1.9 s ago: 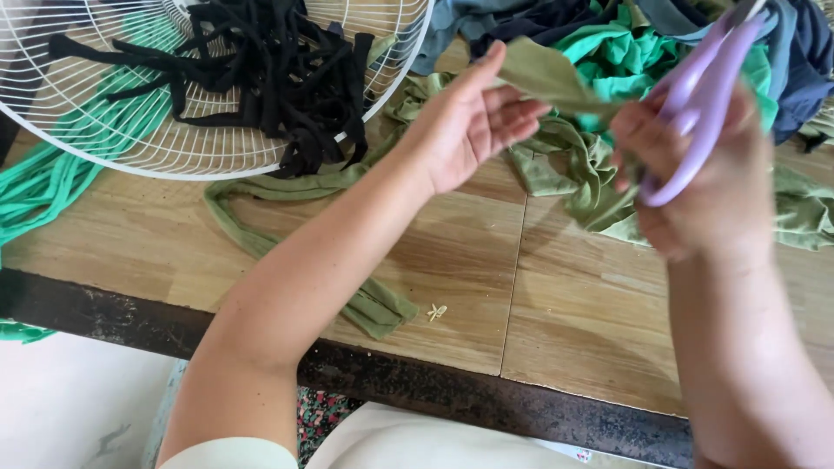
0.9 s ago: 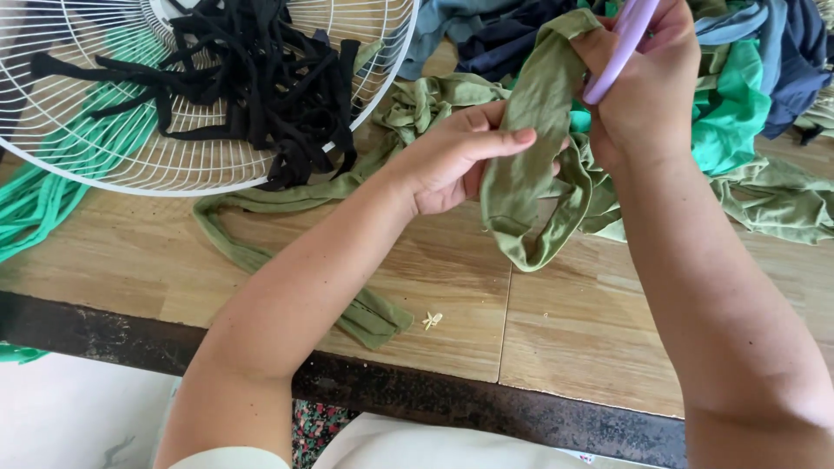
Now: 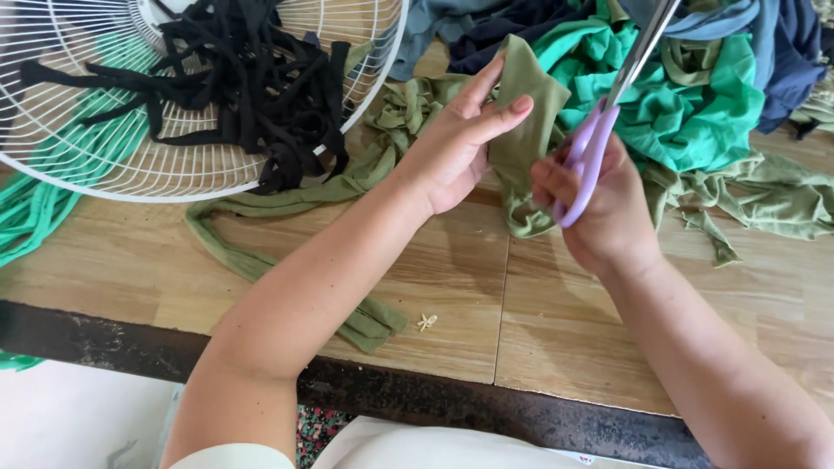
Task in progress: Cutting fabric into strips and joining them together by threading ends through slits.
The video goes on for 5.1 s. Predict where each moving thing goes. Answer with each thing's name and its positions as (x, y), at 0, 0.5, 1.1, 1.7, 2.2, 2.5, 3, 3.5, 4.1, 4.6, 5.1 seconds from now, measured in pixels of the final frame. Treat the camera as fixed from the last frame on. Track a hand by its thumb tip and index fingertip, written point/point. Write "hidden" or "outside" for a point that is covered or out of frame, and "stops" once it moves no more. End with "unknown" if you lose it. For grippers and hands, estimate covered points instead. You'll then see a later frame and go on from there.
purple-handled scissors: (606, 115) (649, 116) (650, 118) (658, 122) (665, 119) (591, 136) (508, 191) (514, 188) (518, 197) (523, 200) (526, 205)
olive green fabric strip: (524, 137) (545, 169) (538, 191) (554, 169) (541, 194) (487, 184) (452, 164) (461, 170) (447, 179) (440, 192) (443, 200)
left hand: (525, 102)/(517, 47) (529, 174)/(568, 96) (533, 177)/(550, 130) (545, 206)/(575, 143) (537, 198)/(546, 199) (500, 121)/(508, 131) (466, 87)/(461, 45) (484, 108)/(476, 55) (480, 107)/(478, 69) (474, 112)/(473, 58) (474, 139)/(483, 109)
right hand: (543, 170)/(572, 139) (601, 176)/(567, 150) (598, 174)/(587, 168) (605, 163)/(593, 161) (585, 173)/(606, 158) (580, 177)/(558, 169) (521, 242)/(492, 223) (507, 235)/(500, 239) (513, 252)/(518, 255) (523, 248)/(522, 252) (525, 261)/(530, 259)

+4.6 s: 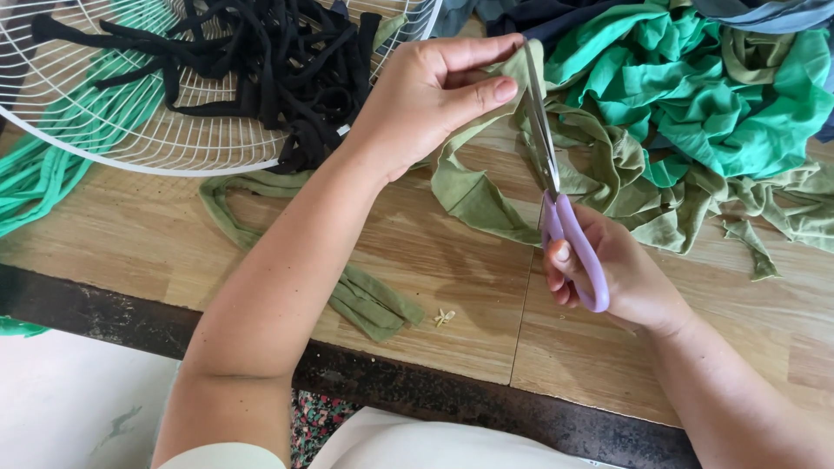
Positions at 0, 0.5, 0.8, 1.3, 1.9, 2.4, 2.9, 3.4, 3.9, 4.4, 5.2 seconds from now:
purple-handled scissors: (555, 195) (558, 201) (597, 161) (681, 82) (596, 165) (603, 122) (630, 119) (635, 126) (567, 146) (562, 148) (613, 111)
olive green fabric strip: (469, 182) (476, 193) (481, 201) (593, 190) (529, 291) (526, 246) (526, 234) (527, 234) (524, 217) (525, 219) (518, 335)
left hand: (515, 98)/(518, 37) (512, 127)/(524, 94) (502, 137)/(518, 107) (514, 292)/(516, 295) (436, 269)/(460, 266) (539, 183)/(545, 173) (548, 210)/(543, 200) (548, 180)/(552, 171) (499, 102)/(507, 92) (508, 122)/(512, 108) (573, 303)/(580, 305)
right hand: (553, 248)/(549, 251) (552, 261)/(556, 258) (578, 235)/(579, 221) (640, 132)/(676, 112) (586, 211)/(604, 198) (561, 184)/(598, 152) (580, 191)/(600, 155) (572, 188)/(605, 159) (558, 175)/(606, 161) (553, 178)/(610, 172) (578, 160)/(563, 143)

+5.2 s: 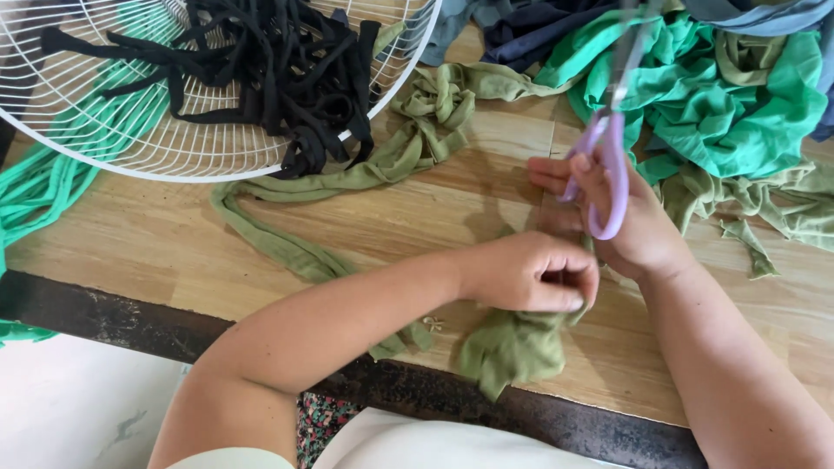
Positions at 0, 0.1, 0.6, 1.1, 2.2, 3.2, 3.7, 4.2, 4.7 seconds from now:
purple-handled scissors: (612, 115) (592, 118) (490, 50) (763, 69) (634, 96) (628, 113) (605, 115) (684, 88) (719, 77)
olive green fabric strip: (521, 336) (516, 355) (515, 322) (524, 310) stops
olive green fabric strip: (443, 98) (443, 98) (441, 93) (617, 134) (504, 130) (557, 185) (549, 138) (563, 164) (553, 140)
left hand: (575, 305)/(582, 306) (563, 316)/(577, 319) (543, 230)/(553, 224) (580, 201)/(566, 194) (469, 101)/(472, 99) (553, 224)/(583, 148) (549, 163)/(532, 158) (571, 201)/(578, 150) (542, 154)/(547, 149)
right hand: (579, 164)/(563, 147) (569, 161)/(562, 151) (489, 83)/(512, 67) (694, 112)/(677, 85) (597, 147)/(646, 120) (589, 204)/(572, 164) (552, 182)/(577, 153) (602, 170)/(606, 147) (619, 154)/(629, 119)

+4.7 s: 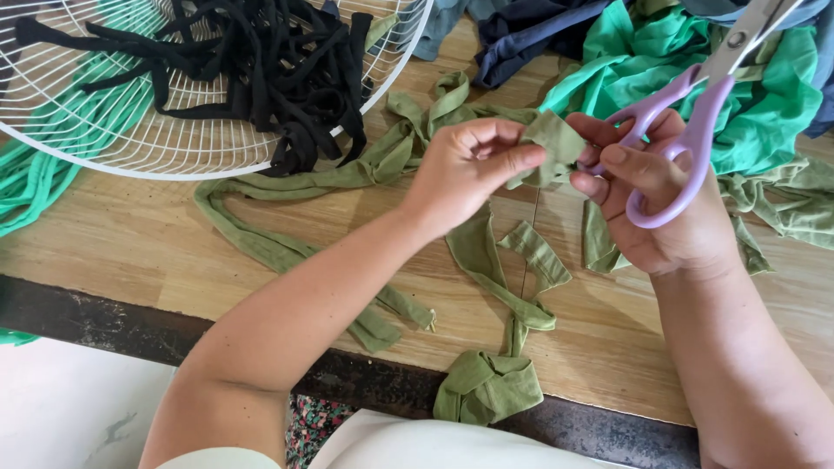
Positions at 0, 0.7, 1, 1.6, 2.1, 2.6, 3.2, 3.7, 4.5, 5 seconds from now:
purple-handled scissors: (714, 78) (626, 117) (769, 101) (724, 85) (535, 141) (516, 159) (511, 165) (536, 161) (558, 166) (694, 95)
olive green fabric strip: (547, 146) (554, 158) (589, 159) (565, 169) (454, 111) (465, 116) (465, 113) (481, 126) (481, 128) (512, 158)
left hand: (536, 155)/(541, 150) (543, 184)/(539, 144) (529, 199)/(562, 195) (554, 176)/(549, 184) (438, 40)/(443, 20) (473, 59)/(468, 28) (450, 40)/(466, 32) (485, 64)/(498, 56) (500, 77)/(506, 94) (540, 132)/(559, 133)
right hand: (613, 156)/(623, 119) (559, 188)/(601, 144) (673, 124)/(716, 96) (612, 149)/(633, 124) (556, 187)/(511, 207) (521, 205)/(503, 222) (497, 221)/(509, 226) (531, 216)/(532, 218) (551, 227)/(565, 213) (597, 163)/(617, 125)

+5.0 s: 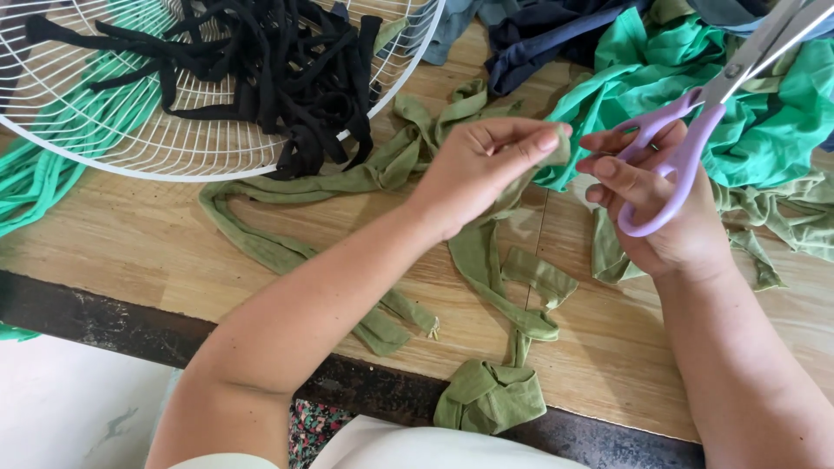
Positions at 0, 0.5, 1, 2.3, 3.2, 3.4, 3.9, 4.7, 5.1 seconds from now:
purple-handled scissors: (710, 102) (552, 151) (523, 159) (524, 157) (526, 164) (534, 167) (571, 142) (660, 136) (627, 120)
olive green fabric strip: (521, 163) (486, 121) (489, 118) (480, 121) (481, 123) (487, 124) (500, 137) (535, 174) (514, 159)
left hand: (551, 137)/(569, 138) (469, 56)/(492, 33) (471, 73)/(473, 40) (472, 63)/(447, 12) (483, 62)/(461, 15) (498, 69)/(477, 16) (516, 98)/(504, 44) (561, 162)/(563, 159) (540, 123)/(547, 111)
right hand: (608, 169)/(629, 130) (536, 208)/(549, 198) (505, 215)/(530, 208) (507, 215)/(541, 215) (507, 222)/(535, 220) (515, 222)/(532, 221) (551, 197)/(562, 181) (570, 178)/(626, 143) (580, 183)/(621, 145)

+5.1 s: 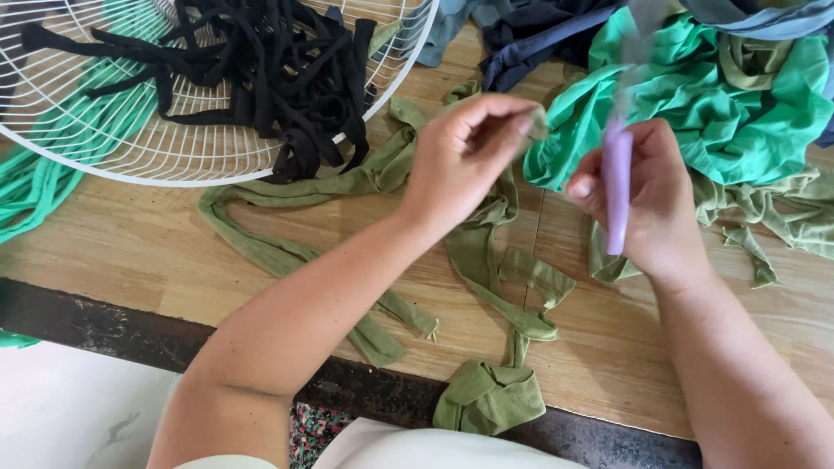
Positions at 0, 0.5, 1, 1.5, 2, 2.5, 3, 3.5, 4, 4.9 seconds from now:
purple-handled scissors: (619, 124) (556, 141) (548, 151) (551, 154) (587, 100) (589, 132) stops
olive green fabric strip: (520, 322) (520, 322) (520, 322) (520, 322) (520, 322) (520, 322) (520, 322) (510, 342) (515, 263) (553, 217)
olive green fabric strip: (508, 163) (493, 164) (488, 166) (487, 169) (480, 156) (530, 162) (549, 155) (494, 153) (565, 176) (565, 176)
left hand: (534, 127)/(540, 115) (508, 121)/(512, 102) (499, 119)/(498, 115) (504, 126)/(505, 117) (492, 92)/(494, 72) (535, 151)/(533, 138) (439, 66)/(427, 51) (509, 342)/(514, 298) (536, 150)/(536, 147) (548, 230)/(545, 235)
right hand: (575, 186)/(614, 148) (550, 173)/(602, 165) (550, 173)/(598, 179) (548, 180)/(606, 180) (590, 162)/(646, 126) (609, 119)/(619, 124) (624, 141)/(606, 139) (579, 197)/(571, 187) (536, 276)/(539, 277) (620, 157)/(623, 160)

